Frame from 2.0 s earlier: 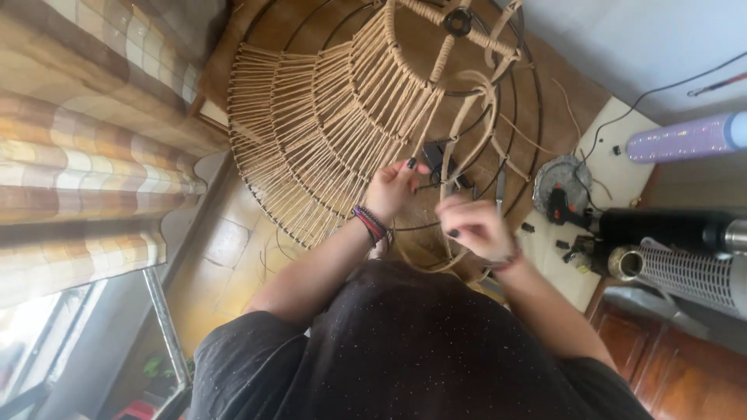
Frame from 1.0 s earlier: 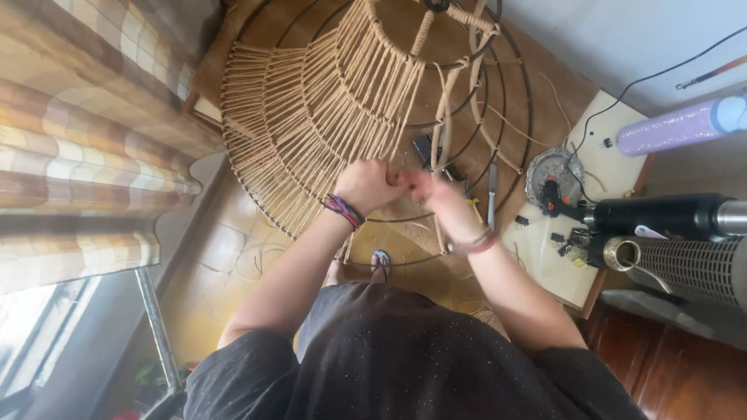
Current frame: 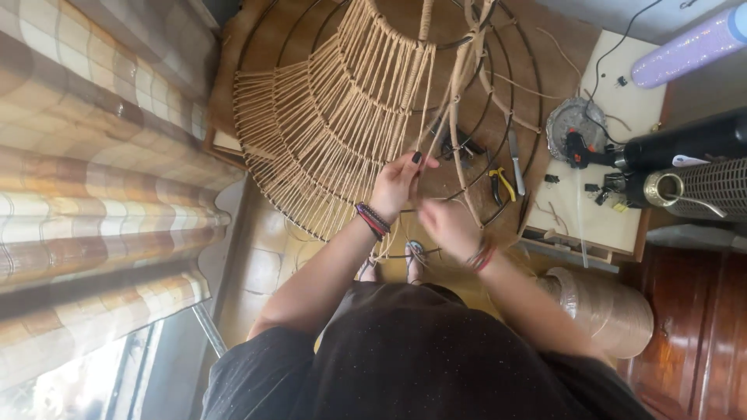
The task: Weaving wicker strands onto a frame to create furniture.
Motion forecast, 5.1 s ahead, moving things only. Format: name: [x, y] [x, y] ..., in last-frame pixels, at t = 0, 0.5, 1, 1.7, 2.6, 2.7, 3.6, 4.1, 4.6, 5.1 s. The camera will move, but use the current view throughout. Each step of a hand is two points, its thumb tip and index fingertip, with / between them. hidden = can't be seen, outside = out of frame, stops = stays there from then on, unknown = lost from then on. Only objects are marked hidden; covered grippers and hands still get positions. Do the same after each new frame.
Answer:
long tan wicker strand: [427, 157] [452, 167] [450, 199] [422, 193] [426, 180] [428, 173] [429, 194] [438, 179] [458, 218] [421, 126]
left hand: [416, 158]/[433, 166] [431, 184]/[428, 184] [426, 187]/[407, 194] [423, 175]/[410, 188] [417, 173]/[433, 199] [421, 175]/[419, 202] [432, 182]/[436, 199] [435, 191]/[414, 201] [411, 165]/[418, 178] [412, 136]/[427, 159]
right hand: [414, 213]/[425, 222] [470, 137]/[457, 152] [483, 158]/[454, 138] [450, 152]/[422, 125] [429, 245]/[436, 252] [435, 279]/[439, 282] [429, 216]/[429, 223] [450, 179]/[445, 174] [500, 133]/[487, 126] [441, 118]/[434, 91]

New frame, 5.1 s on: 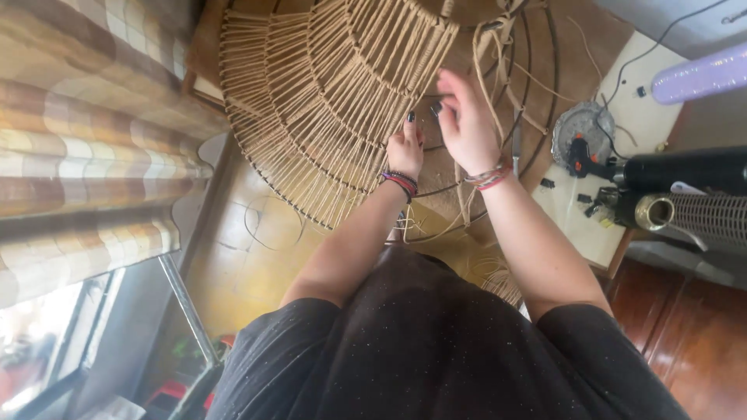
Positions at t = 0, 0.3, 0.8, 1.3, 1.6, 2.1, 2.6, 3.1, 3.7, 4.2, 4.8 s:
long tan wicker strand: [423, 105] [423, 97] [423, 95] [433, 94] [414, 162] [388, 214] [431, 176] [420, 194] [400, 225] [439, 223] [463, 172]
left hand: [411, 115]/[423, 142] [412, 112]/[430, 127] [426, 101]/[437, 123] [446, 118]/[451, 135] [392, 156]/[416, 144] [397, 173]/[412, 193] [398, 203]/[395, 203] [400, 207]/[394, 209] [384, 192]/[402, 213] [380, 184]/[393, 195] [401, 167]/[405, 190]
right hand: [446, 104]/[443, 71] [415, 104]/[432, 98] [415, 103]/[433, 85] [442, 84]/[459, 77] [427, 185]/[438, 166] [411, 238]/[405, 230] [439, 188]/[424, 194] [423, 187]/[414, 195] [391, 247]/[395, 255] [478, 187]/[465, 185] [448, 184]/[489, 163]

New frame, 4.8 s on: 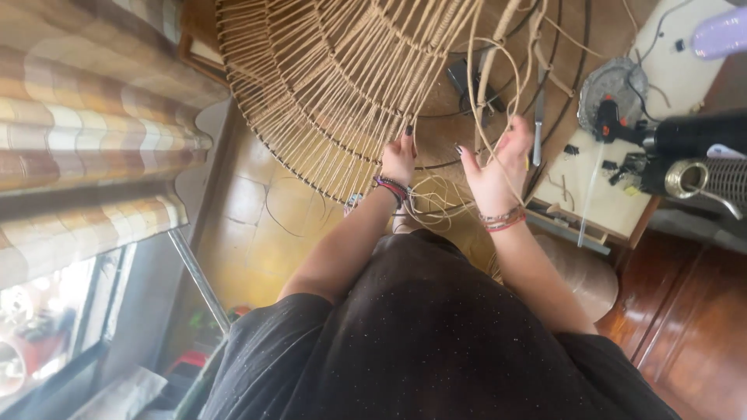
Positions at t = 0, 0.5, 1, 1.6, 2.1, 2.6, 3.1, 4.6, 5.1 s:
long tan wicker strand: [481, 134] [470, 121] [466, 103] [458, 91] [435, 155] [423, 181] [417, 180] [465, 254] [481, 236]
left hand: [412, 131]/[416, 156] [408, 131]/[420, 139] [416, 112]/[425, 128] [445, 107]/[448, 117] [408, 95]/[425, 103] [396, 164]/[408, 168] [405, 188]/[403, 190] [405, 169]/[408, 169] [400, 162]/[405, 160]
right hand: [466, 147]/[515, 122] [414, 150]/[404, 148] [432, 117]/[428, 113] [437, 67]/[433, 66] [428, 179]/[417, 184] [441, 226]/[428, 224] [415, 154]/[414, 150] [473, 227]/[465, 231] [450, 185]/[459, 179]

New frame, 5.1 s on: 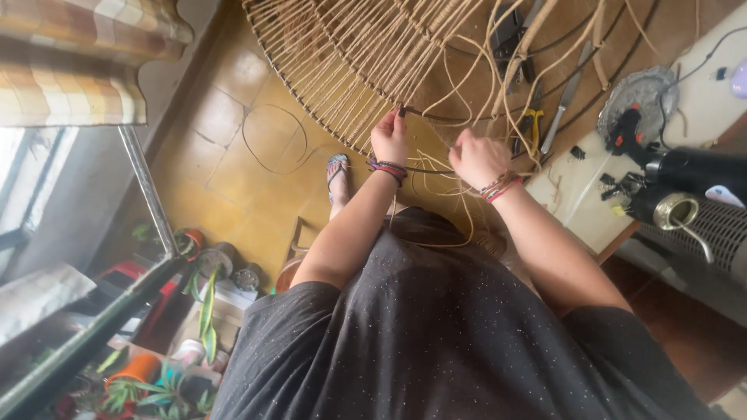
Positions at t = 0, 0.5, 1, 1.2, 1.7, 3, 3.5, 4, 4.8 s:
long tan wicker strand: [465, 216] [440, 92] [454, 74] [460, 52] [450, 94] [421, 257] [428, 243] [400, 225] [369, 222]
left hand: [402, 113]/[408, 112] [402, 112]/[410, 115] [399, 103]/[409, 111] [400, 102]/[409, 109] [428, 148]/[428, 130] [379, 172]/[386, 175] [381, 170]/[390, 170] [384, 166]/[389, 172] [358, 160]/[383, 169]
right hand: [449, 152]/[460, 149] [438, 105]/[448, 100] [418, 108]/[429, 70] [421, 91]/[421, 75] [409, 90]/[409, 93] [463, 216]/[468, 188] [469, 188]/[464, 221] [408, 164]/[405, 162] [376, 236]/[371, 241]

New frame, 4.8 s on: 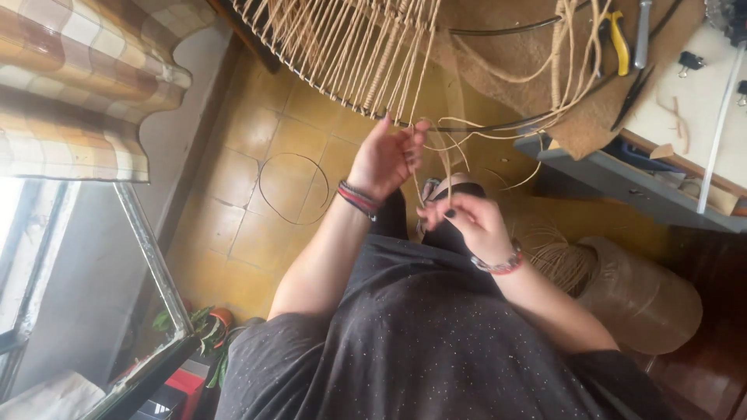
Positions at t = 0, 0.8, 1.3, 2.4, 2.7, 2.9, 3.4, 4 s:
long tan wicker strand: [420, 198] [454, 120] [446, 128] [475, 110] [476, 97] [471, 105] [436, 139] [657, 49]
black binder clip: [691, 62] [691, 62] [686, 70] [419, 137] [415, 138] [417, 127] [421, 105] [421, 105]
left hand: [385, 114]/[423, 124] [415, 121]/[427, 134] [412, 134]/[422, 140] [440, 85]/[445, 93] [439, 84]/[443, 99] [436, 90]/[439, 100] [392, 144]/[394, 153] outside
right hand: [439, 208]/[433, 219] [624, 116]/[622, 109] [701, 70]/[690, 76] [415, 144]/[424, 133] [412, 151]/[421, 137] [408, 143]/[420, 129] [535, 149]/[528, 135] outside/[728, 33]

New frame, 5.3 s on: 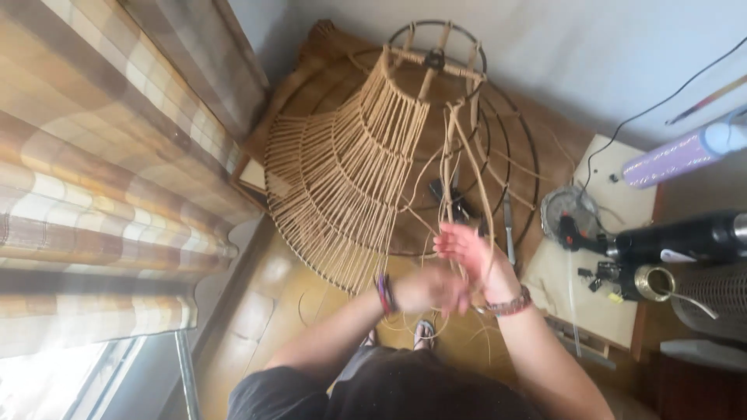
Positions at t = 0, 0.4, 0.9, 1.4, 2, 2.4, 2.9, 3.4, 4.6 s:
long tan wicker strand: [479, 262] [422, 248] [370, 313] [368, 284] [342, 267] [400, 263] [419, 203] [389, 236] [434, 188]
left hand: [456, 294]/[464, 300] [379, 206]/[408, 211] [367, 273]/[368, 297] [353, 231]/[378, 230] [336, 240]/[361, 219] [358, 189]/[327, 162] [367, 249]/[372, 261] [353, 245]/[363, 227] [425, 181]/[419, 184]
right hand: [463, 235]/[439, 227] [413, 315]/[409, 314] [384, 317]/[373, 319] [369, 311]/[371, 314] [370, 288]/[365, 302] [382, 291]/[372, 302] [448, 111]/[435, 120] [374, 259]/[365, 272] [442, 198]/[435, 195]

